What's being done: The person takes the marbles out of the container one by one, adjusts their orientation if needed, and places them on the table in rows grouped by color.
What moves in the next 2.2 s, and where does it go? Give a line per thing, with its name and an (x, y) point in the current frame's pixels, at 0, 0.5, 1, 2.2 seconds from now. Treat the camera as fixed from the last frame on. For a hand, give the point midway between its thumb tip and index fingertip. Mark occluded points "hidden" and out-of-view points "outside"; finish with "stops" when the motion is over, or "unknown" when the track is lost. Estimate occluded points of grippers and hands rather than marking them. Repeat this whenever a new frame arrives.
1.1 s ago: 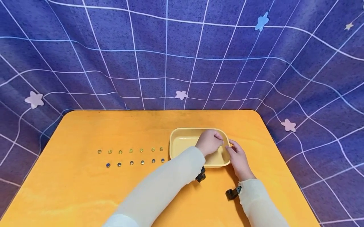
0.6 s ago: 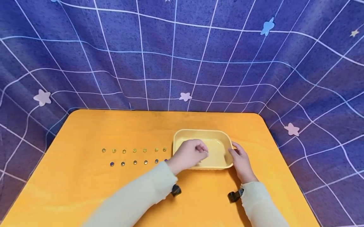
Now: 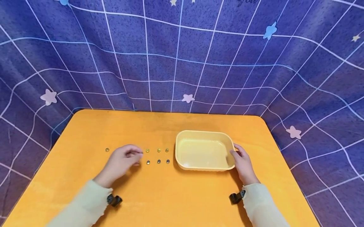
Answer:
small dark glass marble: (142, 155) (102, 155) (107, 164) (107, 164)
left hand: (139, 154) (99, 154) (105, 161) (104, 163)

